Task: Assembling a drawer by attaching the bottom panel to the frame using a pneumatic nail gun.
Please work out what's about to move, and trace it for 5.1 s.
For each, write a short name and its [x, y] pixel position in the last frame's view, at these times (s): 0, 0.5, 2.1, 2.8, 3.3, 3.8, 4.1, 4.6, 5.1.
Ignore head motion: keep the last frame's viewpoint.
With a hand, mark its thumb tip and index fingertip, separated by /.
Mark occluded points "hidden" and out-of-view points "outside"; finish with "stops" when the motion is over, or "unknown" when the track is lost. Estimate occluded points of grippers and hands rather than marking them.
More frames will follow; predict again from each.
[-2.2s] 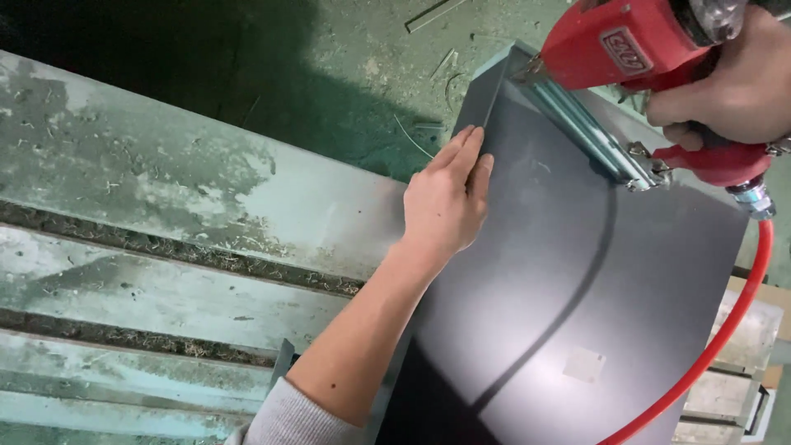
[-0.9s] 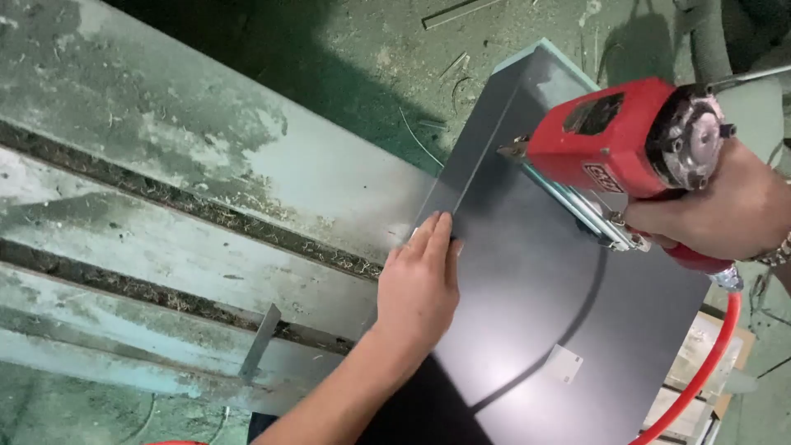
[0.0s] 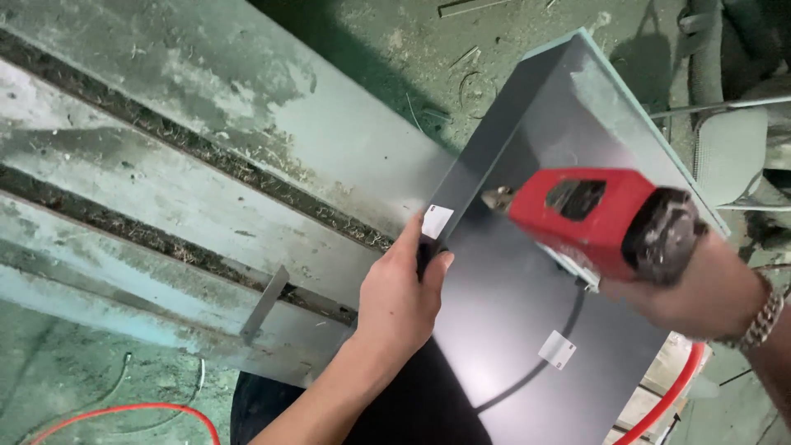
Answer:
red pneumatic nail gun: [596, 225] [599, 235] [531, 382] outside [546, 402] outside outside outside outside
dark grey drawer: [544, 278] [535, 280] [527, 299] [501, 308] [516, 353] outside outside outside outside
left hand: [447, 256]/[423, 211] [443, 259]/[411, 213] [378, 371]/[334, 304] [347, 429]/[303, 348] [354, 433]/[328, 362] outside outside outside outside
right hand: [607, 291]/[615, 242] [600, 293]/[625, 293] [740, 373]/[689, 359] [520, 433]/[503, 421] [508, 402]/[506, 335] outside outside outside outside

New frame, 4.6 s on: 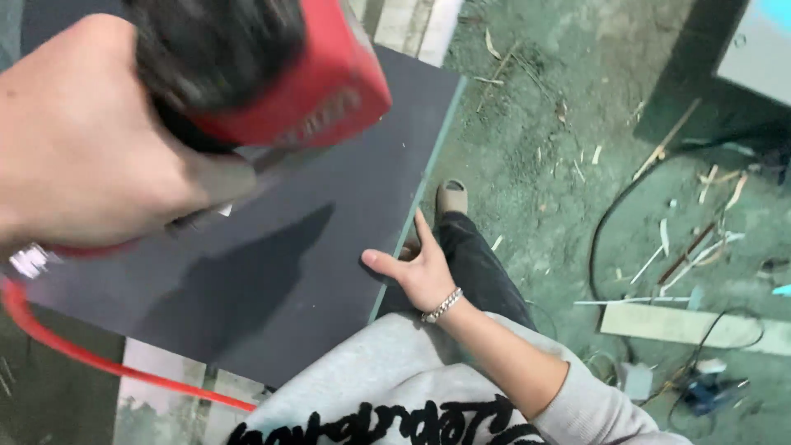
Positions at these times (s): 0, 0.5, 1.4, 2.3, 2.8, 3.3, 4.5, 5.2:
red pneumatic nail gun: [241, 93] outside outside [433, 78] [412, 146] [414, 200] [398, 304] [263, 242]
dark grey drawer: [235, 198] [307, 110] [339, 91] [336, 103] [318, 93] [314, 107] [283, 121] [264, 113]
left hand: [273, 174]/[216, 171] [337, 9]/outside outside [392, 109]/[371, 67] [382, 169]/[374, 155] [357, 210]/[363, 201] [348, 317]/[362, 303] [267, 277]/[255, 300]
right hand: [365, 254]/[385, 205] [431, 126]/[470, 90] [453, 102]/[472, 75] [452, 175]/[472, 146] [446, 235]/[471, 200] [449, 244]/[466, 216] [438, 301]/[456, 261] [437, 332]/[453, 266]

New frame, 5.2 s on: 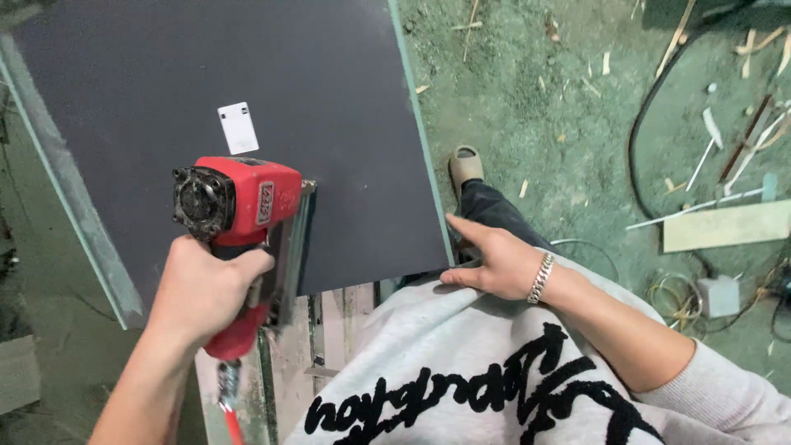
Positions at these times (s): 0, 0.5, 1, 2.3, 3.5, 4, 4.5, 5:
red pneumatic nail gun: [245, 229] [462, 281] outside [588, 163] outside outside outside outside
dark grey drawer: [235, 124] [225, 132] [225, 132] [225, 132] [268, 148] [249, 138] [251, 135] [242, 132]
left hand: [258, 260]/[251, 282] [482, 378]/[435, 312] [641, 346]/[594, 311] [626, 298]/[560, 234] outside outside outside outside
right hand: [444, 279]/[447, 213] [489, 254]/[427, 258] outside/[756, 128] [623, 100]/[525, 159] [109, 2]/[126, 9] outside/[122, 7] outside outside

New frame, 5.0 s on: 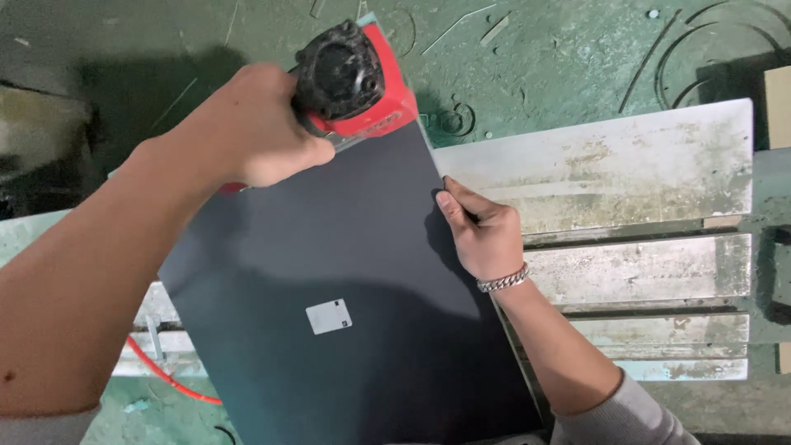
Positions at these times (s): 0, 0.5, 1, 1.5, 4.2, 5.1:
red pneumatic nail gun: [340, 99] [389, 217] [403, 232] [432, 342] outside outside
dark grey drawer: [336, 284] [328, 275] [328, 273] [325, 267] [446, 237] [457, 265]
left hand: [303, 149]/[274, 127] [356, 256]/[325, 255] [363, 273]/[327, 254] [393, 375]/[417, 331] outside outside
right hand: [442, 201]/[445, 187] [470, 280]/[474, 255] [471, 284]/[477, 260] [496, 345]/[497, 322] [630, 74]/[656, 108] [759, 355]/[738, 366]

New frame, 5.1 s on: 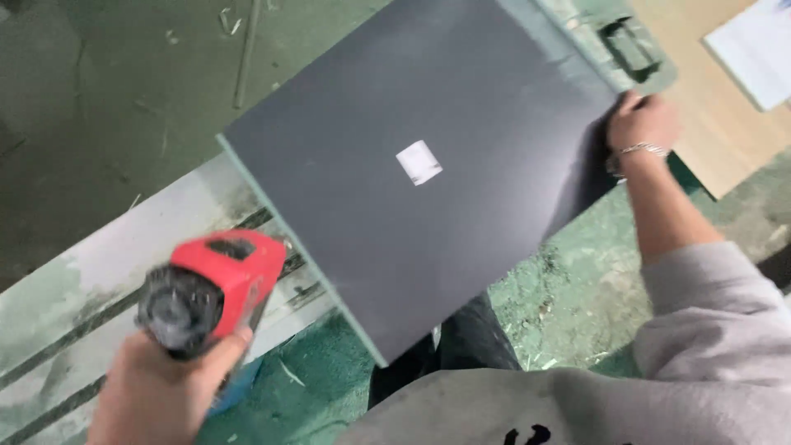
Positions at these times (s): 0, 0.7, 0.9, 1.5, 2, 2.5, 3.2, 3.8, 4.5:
red pneumatic nail gun: [216, 294] outside outside outside outside [524, 14] [535, 43] [561, 85] [565, 105]
dark grey drawer: [426, 161] [417, 177] [417, 177] [427, 182] [428, 181] [426, 179] [422, 174] [418, 160] [418, 154]
left hand: [242, 344]/[219, 362] [535, 43]/[492, 44] [547, 2]/[505, 2] outside outside [515, 42]/[501, 15] [530, 71]/[517, 56] [553, 101]/[547, 93] [564, 119]/[550, 123]
right hand: [635, 91]/[635, 116] [596, 89]/[597, 101] [557, 46]/[557, 55] [530, 39]/[522, 50] [534, 37]/[525, 48] [560, 65]/[550, 68] [583, 92]/[571, 95] [598, 111]/[586, 109] [614, 134]/[601, 127]

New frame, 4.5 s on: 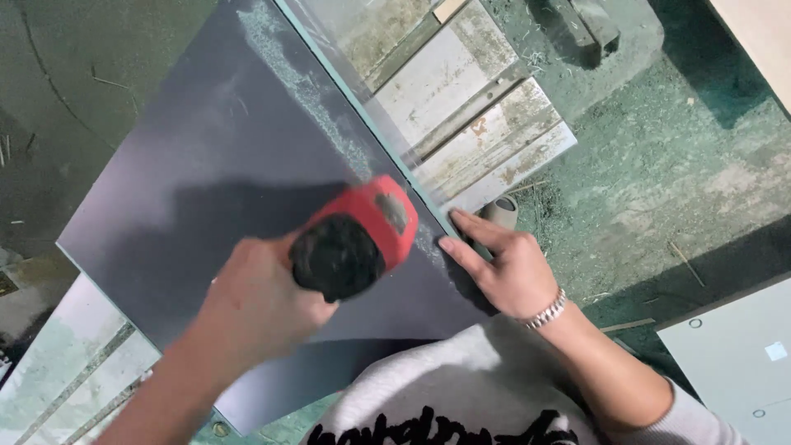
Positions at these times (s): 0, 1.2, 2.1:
red pneumatic nail gun: [352, 241] [242, 334] [109, 337]
dark grey drawer: [272, 222] [261, 222] [284, 240]
left hand: [324, 294]/[320, 286] [262, 386]/[252, 403] [131, 332]/[101, 327]
right hand: [446, 249]/[450, 215] [491, 316]/[489, 270] [468, 263]/[498, 244]

